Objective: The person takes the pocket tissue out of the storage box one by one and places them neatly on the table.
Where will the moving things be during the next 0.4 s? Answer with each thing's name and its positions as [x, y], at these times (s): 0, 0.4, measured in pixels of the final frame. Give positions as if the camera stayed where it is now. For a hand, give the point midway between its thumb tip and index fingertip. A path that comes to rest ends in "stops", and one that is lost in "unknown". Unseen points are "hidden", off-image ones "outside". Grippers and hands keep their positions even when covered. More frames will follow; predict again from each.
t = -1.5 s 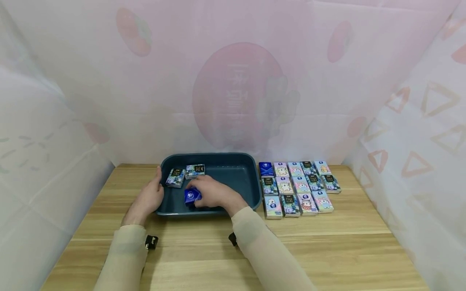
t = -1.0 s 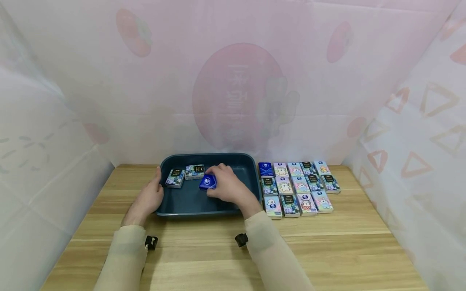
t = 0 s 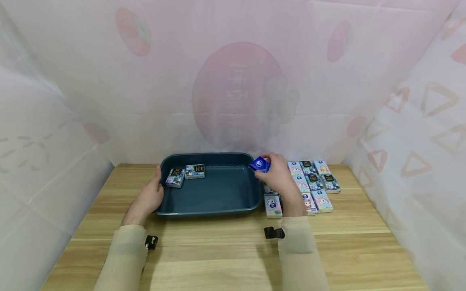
dark blue pocket tissue pack: [261, 166] [280, 165]
right hand: [253, 164] [271, 164]

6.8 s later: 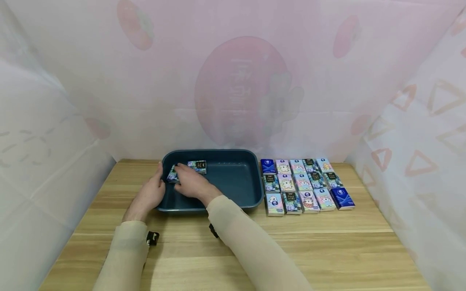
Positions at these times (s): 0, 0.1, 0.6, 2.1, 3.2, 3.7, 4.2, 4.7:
black and blue floral tissue pack: [174, 174] [173, 174] [175, 175] [190, 181] [210, 174] [227, 176] [244, 177] [262, 185]
black and blue floral tissue pack: [197, 167] [197, 167] [197, 167] [208, 167] stops
right hand: [169, 176] [167, 176] [166, 182] [184, 182] [204, 173] [219, 173] [236, 174] [253, 182]

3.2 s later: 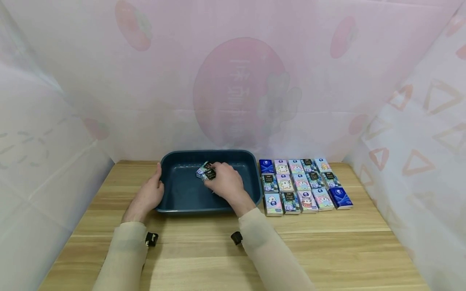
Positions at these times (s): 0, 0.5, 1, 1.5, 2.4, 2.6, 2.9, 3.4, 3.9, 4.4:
black and blue floral tissue pack: [209, 175] [226, 176] [243, 178] [260, 185] [272, 215] [269, 222] [262, 227] stops
right hand: [203, 174] [217, 173] [234, 175] [252, 183] [261, 212] [257, 222] [251, 228] [251, 225] [243, 208] [220, 192]

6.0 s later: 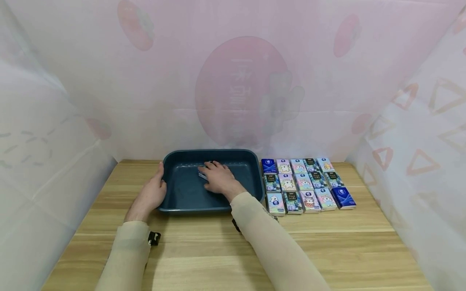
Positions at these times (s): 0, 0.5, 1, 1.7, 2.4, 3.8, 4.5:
black and blue floral tissue pack: [206, 172] [208, 177] [212, 180] [226, 177] [247, 183] [286, 211] [288, 223]
right hand: [196, 175] [199, 178] [204, 179] [217, 175] [238, 181] [278, 209] [280, 221]

